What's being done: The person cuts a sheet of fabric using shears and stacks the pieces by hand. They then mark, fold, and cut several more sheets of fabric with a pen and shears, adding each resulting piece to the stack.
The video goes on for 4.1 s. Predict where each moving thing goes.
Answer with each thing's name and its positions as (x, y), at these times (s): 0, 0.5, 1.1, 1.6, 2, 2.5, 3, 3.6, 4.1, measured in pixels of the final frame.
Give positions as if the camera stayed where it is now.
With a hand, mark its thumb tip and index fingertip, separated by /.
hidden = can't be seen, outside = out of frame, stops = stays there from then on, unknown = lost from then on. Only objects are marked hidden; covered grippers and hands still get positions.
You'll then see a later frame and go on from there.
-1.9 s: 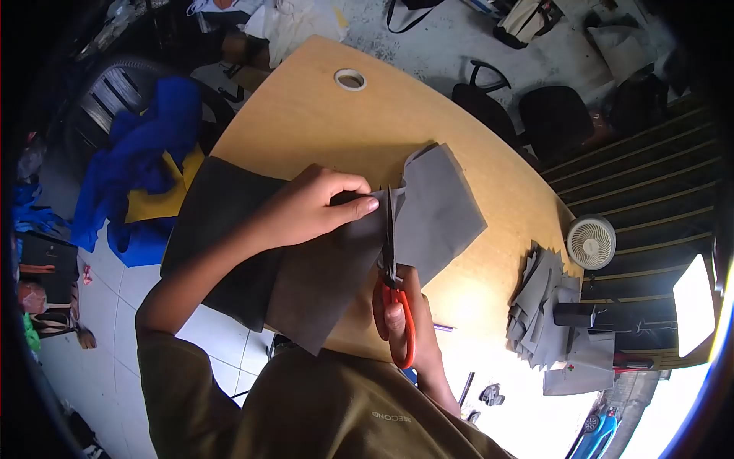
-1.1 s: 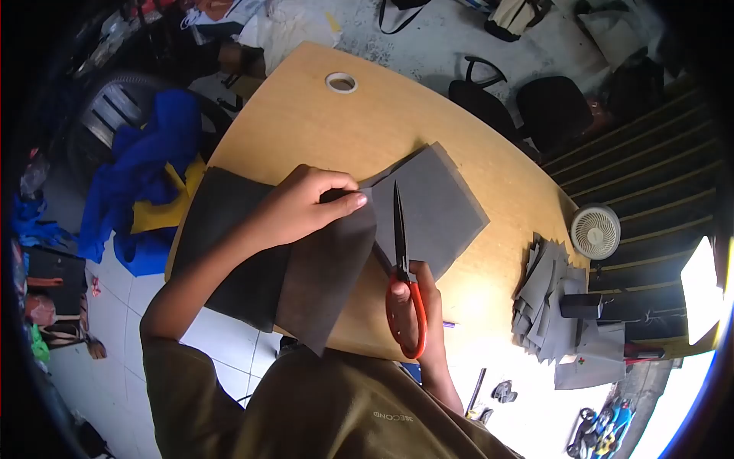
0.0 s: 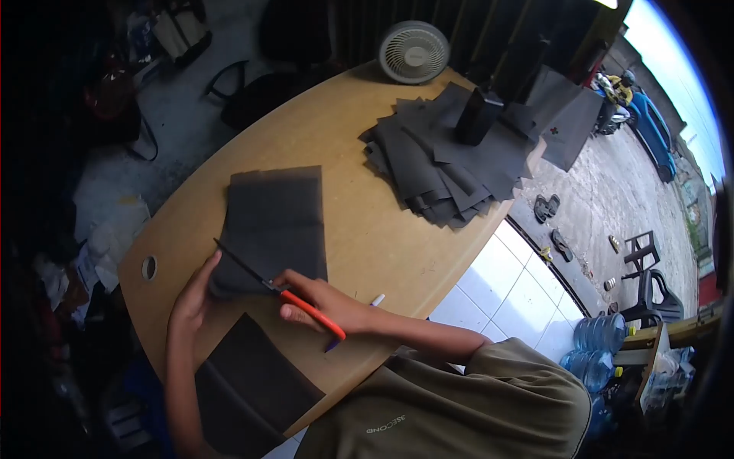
orange-handled shears: (281, 291) (299, 265) (375, 220) (368, 226) (365, 230) (364, 229) (370, 252) stops
gray fabric sheet: (273, 227) (284, 215) (263, 213) (262, 217) (224, 203) (236, 218) (235, 227) (230, 229) (228, 229)
gray fabric sheet: (274, 223) (285, 211) (265, 211) (263, 219) (227, 203) (239, 215) (240, 223) (233, 227) (230, 227)
left hand: (217, 251)/(225, 248) (241, 243)/(244, 243) (223, 214)/(222, 215) (229, 209)/(224, 204) (188, 193)/(185, 190) (208, 214)/(206, 201) (171, 242)/(167, 227) (196, 288)/(190, 275) (205, 288)/(188, 273)
right hand: (275, 311)/(278, 289) (307, 320)/(292, 268) (383, 236)/(383, 214) (382, 238)/(381, 222) (375, 244)/(377, 225) (380, 250)/(381, 224) (229, 242)/(212, 226) (223, 248)/(205, 228) (206, 251)/(189, 238)

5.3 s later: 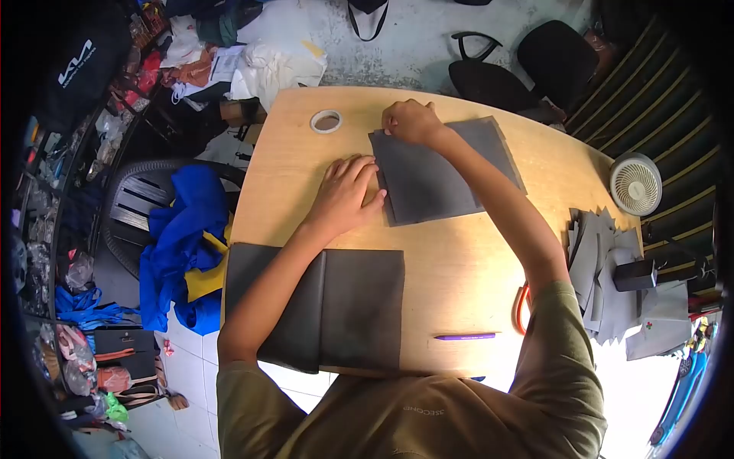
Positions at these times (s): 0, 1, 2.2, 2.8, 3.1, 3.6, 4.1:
gray fabric sheet: (447, 171) (445, 174) (446, 172) (447, 181) (446, 181) (533, 182) (584, 258)
gray fabric sheet: (446, 171) (446, 174) (448, 172) (446, 182) (446, 182) (532, 182) (584, 258)
left hand: (381, 193)/(374, 168) (376, 191)/(374, 168) (378, 190)/(385, 172) (378, 192)/(387, 173) (375, 191)/(385, 171) (378, 190)/(381, 168) (387, 163)/(380, 159)
right hand: (393, 130)/(390, 132) (393, 130)/(390, 134) (408, 130)/(408, 112) (468, 152)/(478, 128) (468, 152)/(479, 135) (567, 163)/(572, 149) (615, 262)/(621, 251)

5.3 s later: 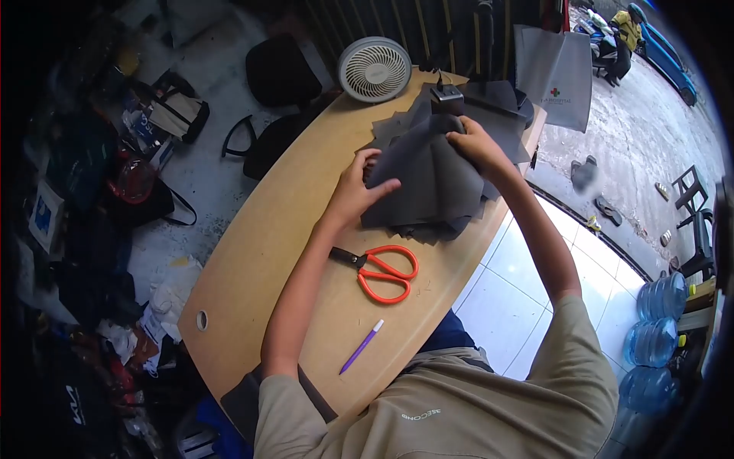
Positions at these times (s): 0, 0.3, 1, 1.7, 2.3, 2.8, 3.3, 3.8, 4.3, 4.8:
gray fabric sheet: (424, 174) (419, 175) (403, 186) (449, 169) (430, 172) (434, 168) (429, 165) (431, 161) (429, 163) (421, 158)
gray fabric sheet: (424, 177) (418, 177) (403, 191) (449, 174) (430, 179) (426, 173) stops
black power bank: (447, 103) (447, 103) (454, 106) (481, 93) (459, 130) (461, 126) (457, 124) (460, 120) (468, 120) (457, 123)
left hand: (398, 180)/(378, 150) (376, 163)/(369, 160) (356, 176)/(355, 174) (397, 141)/(398, 142) (402, 126)/(388, 122) (428, 120)/(420, 114) (425, 115)/(419, 116) (423, 110)/(419, 109) (425, 108)/(424, 106) (414, 112)/(409, 110)
right hand: (446, 135)/(442, 127) (447, 135)/(456, 128) (437, 104)/(458, 78) (469, 92)/(488, 59) (447, 134)/(459, 104) (448, 143)/(460, 118) (443, 138)/(455, 119) (450, 134)/(460, 120) (450, 132)/(466, 120) (444, 136)/(456, 107)

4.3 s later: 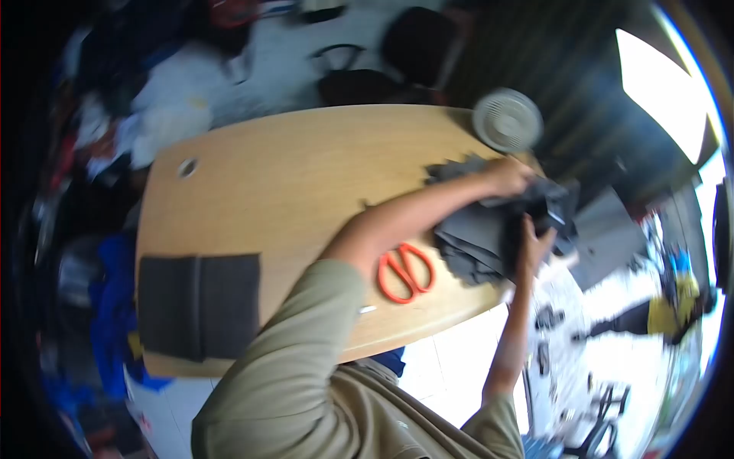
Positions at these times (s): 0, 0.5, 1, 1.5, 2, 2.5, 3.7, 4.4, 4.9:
gray fabric sheet: (493, 220) (491, 211) (490, 216) (491, 211) (501, 201) (513, 134) (207, 258) (223, 237) (272, 177)
long folded dark gray fabric: (200, 306) (200, 306) (200, 306) (200, 306) (200, 306) (200, 306) (200, 306) (171, 298) (183, 257)
black power bank: (544, 219) (539, 215) (539, 208) (539, 213) (549, 213) (543, 203) hidden (521, 215) (521, 215)
left hand: (528, 185)/(526, 182) (517, 179)/(512, 173) (529, 184)/(519, 175) (524, 174)/(513, 171) (529, 158)/(526, 152) (518, 92)/(503, 93) (169, 231)/(174, 233) (219, 360)/(217, 323) (231, 309)/(230, 277)
right hand: (526, 216)/(540, 217) (522, 215)/(544, 204) (522, 219)/(539, 187) (521, 217)/(534, 202) (532, 213)/(546, 203) (527, 203)/(541, 197) (466, 224)/(479, 199) (222, 226)/(224, 198) (265, 164)/(274, 141)

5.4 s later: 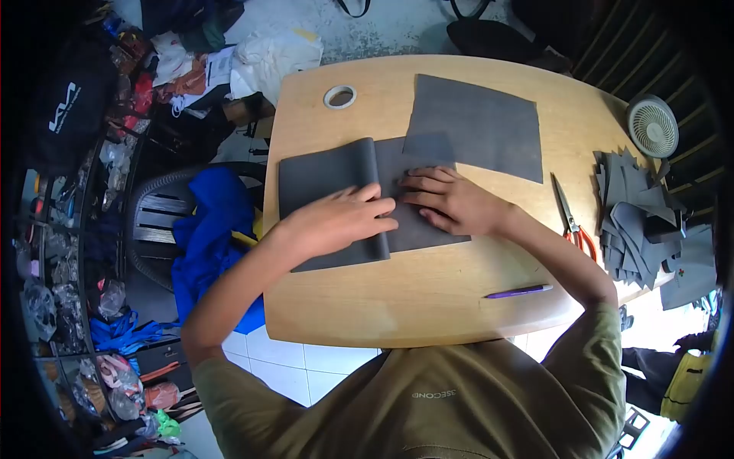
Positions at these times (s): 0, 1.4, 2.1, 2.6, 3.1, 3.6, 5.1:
gray fabric sheet: (476, 126) (476, 126) (476, 126) (491, 119) (495, 118) (498, 116) (474, 187)
long folded dark gray fabric: (367, 201) (348, 239) (414, 214) (411, 205) (427, 207) (417, 207) (386, 195)
left hand: (360, 230)/(383, 225) (316, 282)/(333, 237) (404, 267)/(416, 222) (418, 240)/(425, 209) (512, 264)/(527, 230) (526, 258)/(529, 222) (527, 268)/(531, 245)
right hand: (430, 212)/(409, 200) (477, 196)/(458, 189) (422, 110)/(412, 82) (506, 107)/(516, 73) (522, 103)/(542, 78) (525, 97)/(526, 94) (508, 161)/(514, 130)

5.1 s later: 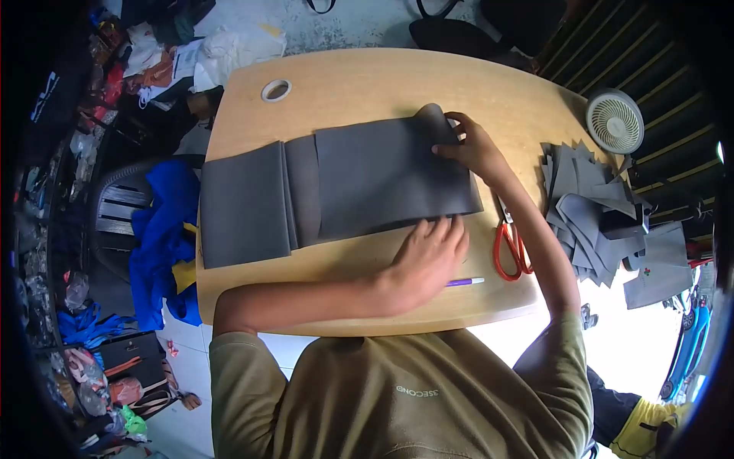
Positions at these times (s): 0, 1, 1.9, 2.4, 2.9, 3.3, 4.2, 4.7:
left hand: (452, 259)/(457, 234) (439, 195)/(445, 154) unknown
right hand: (434, 149)/(446, 118) (487, 219)/(482, 201) (493, 216)/(489, 201) stops

